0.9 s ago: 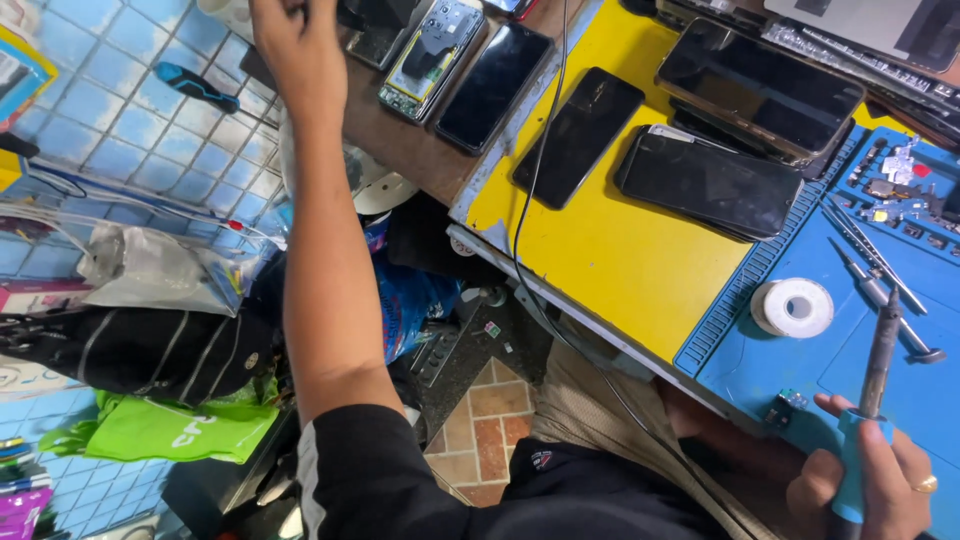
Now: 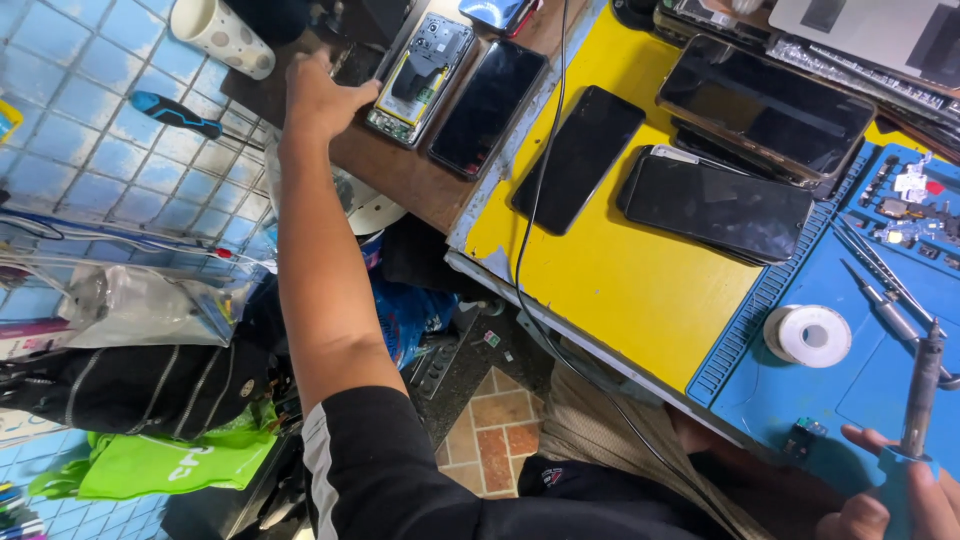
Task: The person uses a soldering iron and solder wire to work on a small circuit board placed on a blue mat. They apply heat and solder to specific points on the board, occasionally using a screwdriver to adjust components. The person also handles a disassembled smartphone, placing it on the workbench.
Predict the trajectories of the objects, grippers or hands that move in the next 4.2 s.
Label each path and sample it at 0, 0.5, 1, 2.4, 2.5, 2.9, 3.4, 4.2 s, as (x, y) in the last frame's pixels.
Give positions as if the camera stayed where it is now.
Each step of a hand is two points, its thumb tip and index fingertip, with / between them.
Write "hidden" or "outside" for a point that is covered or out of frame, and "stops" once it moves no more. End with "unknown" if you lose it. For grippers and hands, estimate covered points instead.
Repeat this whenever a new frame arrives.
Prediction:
blue-handled soldering iron: (909, 465) (916, 468) (921, 479) (770, 460) (755, 450) (781, 466) outside (882, 522)
gray soldering iron stand with tray: (362, 30) (342, 41) (313, 192) (629, 278) stops
left hand: (375, 80)/(323, 51) (348, 103)/(319, 103) (331, 253)/(286, 232) (615, 378)/(581, 336) (597, 380)/(575, 356) (564, 376)/(566, 367) (834, 334)/(856, 326) (520, 263)/(515, 235)
right hand: (873, 492)/(899, 449) (896, 467)/(874, 438) (898, 502)/(956, 474) (747, 439)/(729, 416) (727, 428)/(707, 409) (765, 454)/(751, 426) outside (893, 517)/(836, 501)

